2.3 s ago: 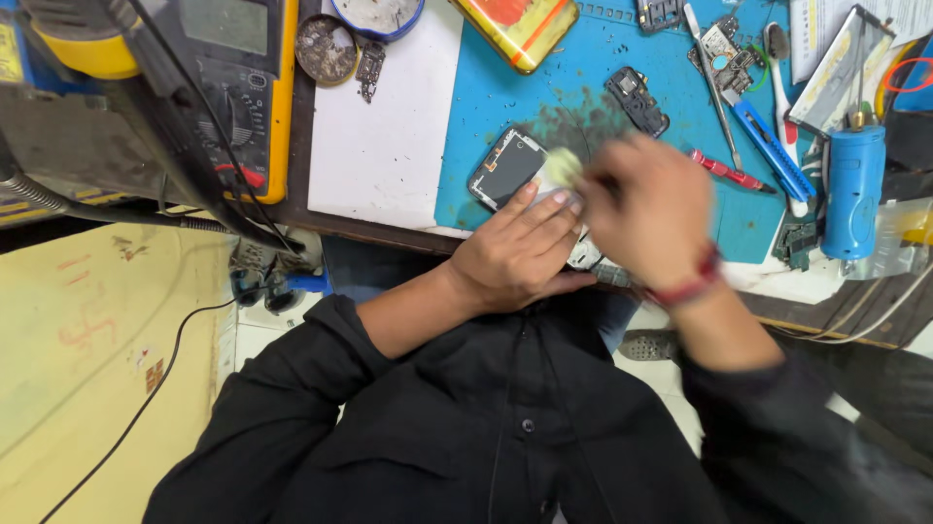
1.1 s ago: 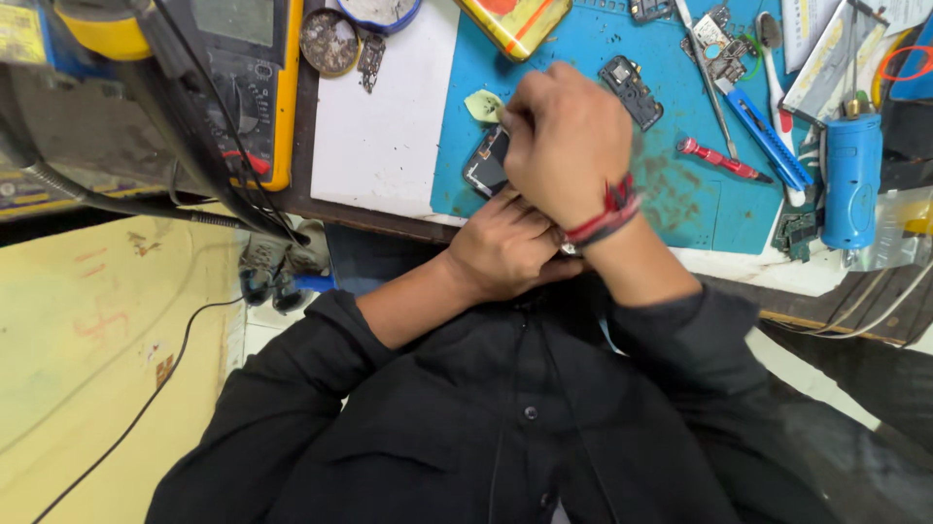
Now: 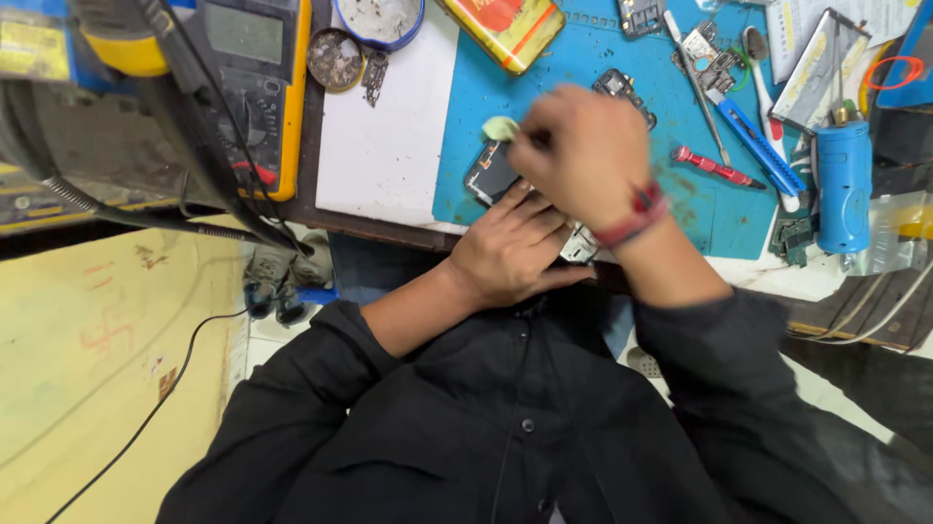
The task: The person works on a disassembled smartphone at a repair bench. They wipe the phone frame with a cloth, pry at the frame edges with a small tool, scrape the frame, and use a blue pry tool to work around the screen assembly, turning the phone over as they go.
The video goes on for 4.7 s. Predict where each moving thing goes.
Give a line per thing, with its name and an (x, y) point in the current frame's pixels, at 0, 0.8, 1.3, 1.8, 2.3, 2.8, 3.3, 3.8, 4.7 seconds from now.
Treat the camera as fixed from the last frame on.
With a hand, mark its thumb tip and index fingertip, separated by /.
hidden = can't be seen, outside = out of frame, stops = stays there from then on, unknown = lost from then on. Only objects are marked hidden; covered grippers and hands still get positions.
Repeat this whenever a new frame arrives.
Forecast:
smartphone frame with grey and black panel: (531, 196) (537, 194) (533, 197) (530, 199) (533, 198) (545, 192) (577, 181) (543, 144) (549, 209)
pale green cloth: (501, 130) (596, 227) (517, 142) (520, 144) (526, 148) (681, 231) (677, 208) (682, 207) (612, 235)
left hand: (585, 270)/(574, 212) (586, 275)/(573, 216) (585, 270)/(574, 216) (585, 271)/(573, 217) (588, 272)/(576, 219) (574, 279)/(576, 211) (589, 246)/(573, 89) (500, 111)/(495, 91) (577, 294)/(571, 241)
right hand: (523, 142)/(534, 138) (609, 249)/(612, 225) (522, 146)/(540, 140) (523, 142)/(543, 141) (524, 144)/(550, 146) (687, 229)/(691, 228) (684, 218)/(695, 221) (689, 218)/(699, 222) (619, 244)/(629, 233)

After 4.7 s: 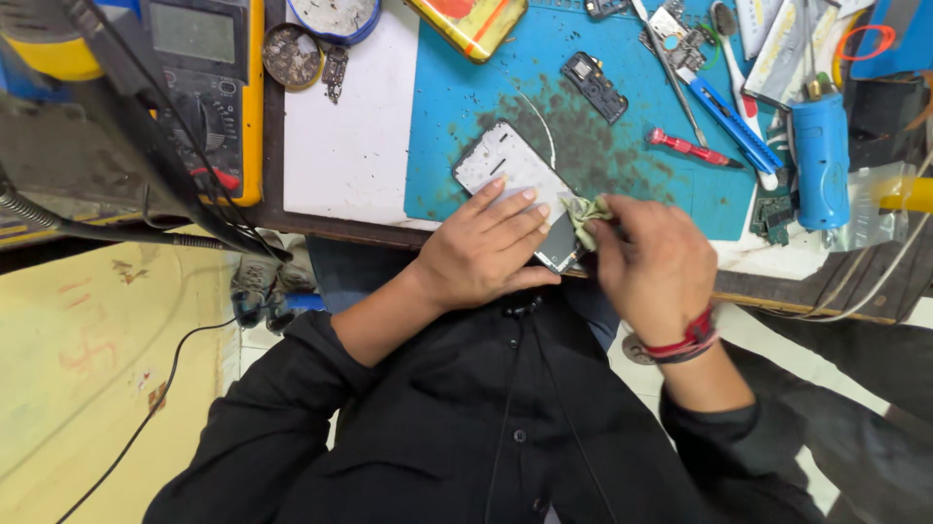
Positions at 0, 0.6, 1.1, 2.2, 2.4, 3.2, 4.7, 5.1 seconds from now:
smartphone frame with grey and black panel: (522, 194) (523, 198) (521, 194) (574, 170) (524, 175) (514, 189) (532, 178) (534, 174)
pale green cloth: (586, 217) (596, 235) (584, 222) (755, 49) stops
blue utility knife: (730, 121) (730, 121) (730, 121) (715, 106) (722, 97) hidden (636, 215) (618, 262)
left hand: (554, 279)/(545, 226) (551, 277)/(543, 227) (552, 276)/(542, 227) (607, 234)/(577, 91) (587, 151)/(504, 44) (499, 276)/(491, 172) (517, 275)/(457, 130) (521, 265)/(457, 126)
right hand: (594, 227)/(602, 215) (616, 235)/(620, 234) (600, 221)/(605, 222) (714, 119)/(719, 105) (718, 110)/(728, 86) (639, 150)/(636, 128) (538, 186)/(515, 158) (519, 247)/(497, 215)

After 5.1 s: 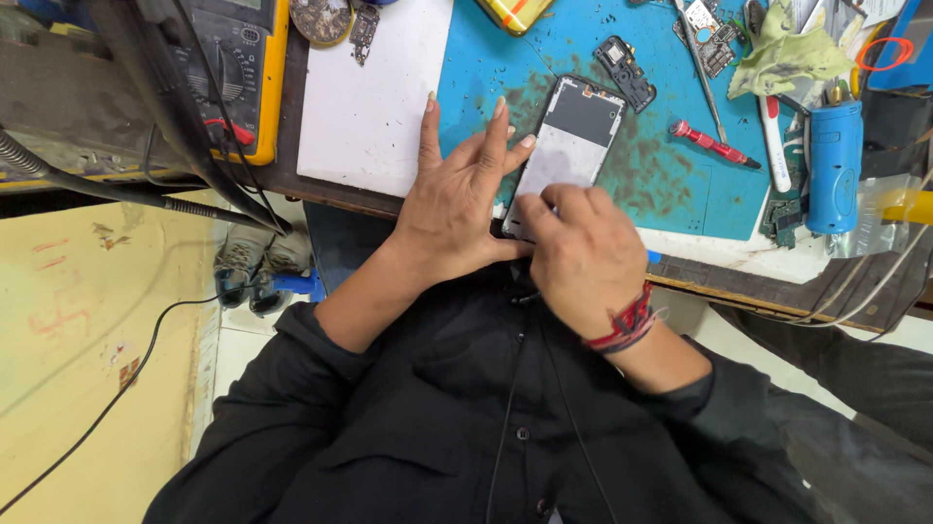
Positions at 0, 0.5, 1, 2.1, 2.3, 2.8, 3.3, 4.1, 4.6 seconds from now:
blue utility knife: (644, 253) (606, 154) (618, 94) (612, 99) (608, 121) hidden hidden hidden hidden
left hand: (539, 254)/(495, 103) (544, 253)/(512, 106) (533, 247)/(517, 89) (532, 238)/(542, 157) (531, 237)/(539, 159) (530, 238)/(540, 158) (528, 235)/(537, 155) (528, 237)/(529, 112) (530, 240)/(527, 114)
right hand: (542, 234)/(524, 199) (582, 148)/(581, 128) (593, 79)/(594, 67) (593, 76)/(589, 70) (578, 97)/(575, 91) (577, 103)/(574, 97) (556, 129)/(556, 118) (557, 130)/(556, 118) (558, 117)/(559, 112)

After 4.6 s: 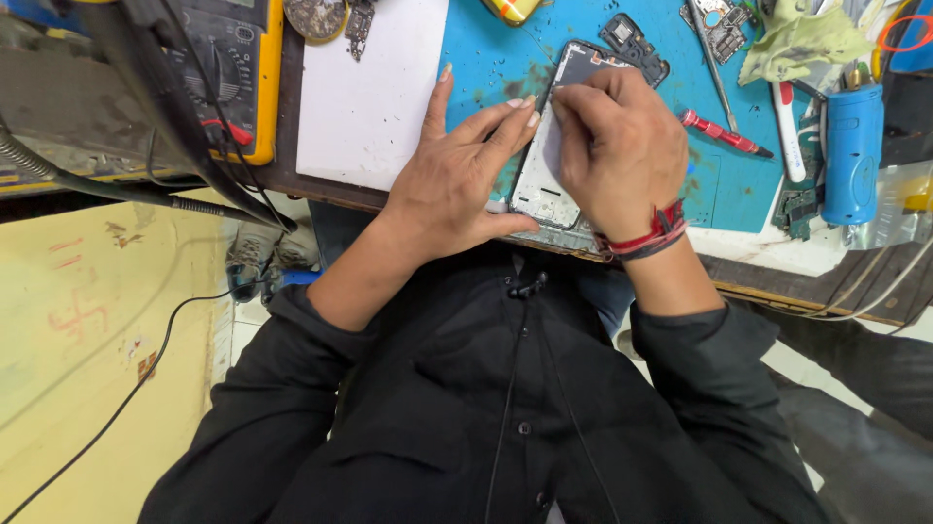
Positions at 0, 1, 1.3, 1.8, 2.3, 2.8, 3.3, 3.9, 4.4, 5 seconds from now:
blue utility knife: hidden (660, 217) (658, 220) (655, 224) hidden hidden hidden (656, 224) (642, 225) (648, 245)
left hand: (533, 235)/(529, 107) (533, 217)/(539, 124) (533, 214)/(541, 131) (530, 212)/(539, 138) (536, 223)/(541, 125) (538, 223)/(539, 94) (536, 220)/(537, 96) (529, 215)/(541, 105) (519, 221)/(539, 113) (529, 222)/(537, 104)
right hand: (560, 109)/(561, 104) (537, 184)/(533, 171) (535, 177)/(533, 164) (530, 192)/(528, 179) (545, 197)/(532, 181) (537, 183)/(535, 170) (533, 195)/(525, 179) (525, 209)/(519, 198) (526, 224)/(510, 208) (539, 206)/(524, 172)

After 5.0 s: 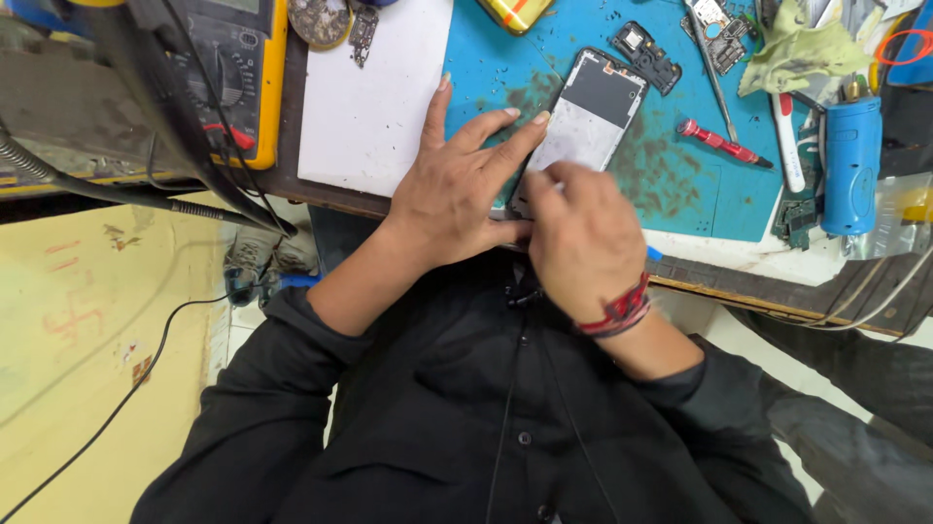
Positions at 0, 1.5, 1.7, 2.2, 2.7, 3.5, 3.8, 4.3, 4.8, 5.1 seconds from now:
smartphone frame with grey and black panel: (582, 137) (568, 121) (570, 119) stops
blue utility knife: (652, 253) hidden hidden hidden hidden hidden hidden (601, 185) (660, 125) (655, 134)
left hand: (531, 229)/(541, 112) (532, 152)/(529, 125) (529, 156)/(537, 114) (532, 154)/(542, 112) (529, 153)/(538, 109) (534, 154)/(541, 110) (533, 156)/(543, 112) (534, 155)/(540, 110) (536, 159)/(544, 112) (540, 161)/(548, 114)
right hand: (542, 213)/(528, 180) (660, 150)/(670, 108) (638, 129)/(640, 108) (596, 160)/(588, 143) (587, 153)/(581, 136) (640, 123)/(637, 109) (623, 122)/(617, 110) (583, 171)/(584, 157) (644, 108)/(643, 97) (642, 111)/(638, 97)

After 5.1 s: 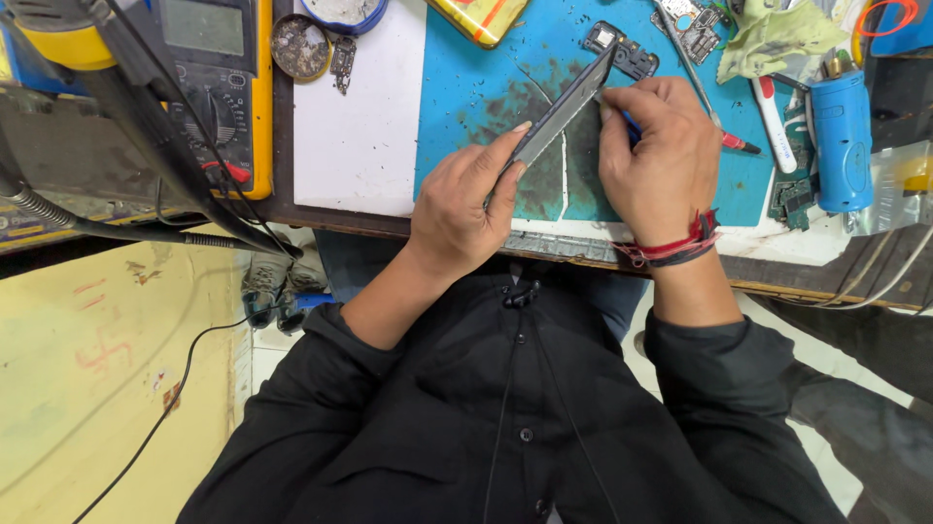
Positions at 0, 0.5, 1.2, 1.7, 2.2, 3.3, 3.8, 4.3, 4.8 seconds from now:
smartphone frame with grey and black panel: (551, 122) (554, 123) (556, 122) (559, 121) (543, 109) (556, 152) (498, 96) (503, 111) (502, 112)
blue utility knife: (633, 131) (632, 126) hidden hidden (549, 218) (665, 204) (642, 190) (617, 175) (593, 160)
left hand: (522, 168)/(523, 123) (526, 169)/(527, 125) (526, 169)/(529, 125) (525, 165)/(528, 120) (506, 150)/(500, 112) (476, 148)/(537, 90) (420, 128)/(540, 27) (423, 168)/(552, 52) (422, 166)/(548, 58)
right hand: (618, 110)/(613, 97) (615, 105)/(610, 97) (575, 142)/(573, 126) (538, 203)/(529, 185) (531, 219)/(533, 200) (637, 153)/(627, 166) (611, 183)/(613, 126) (571, 159)/(556, 138) (569, 152)/(568, 139)

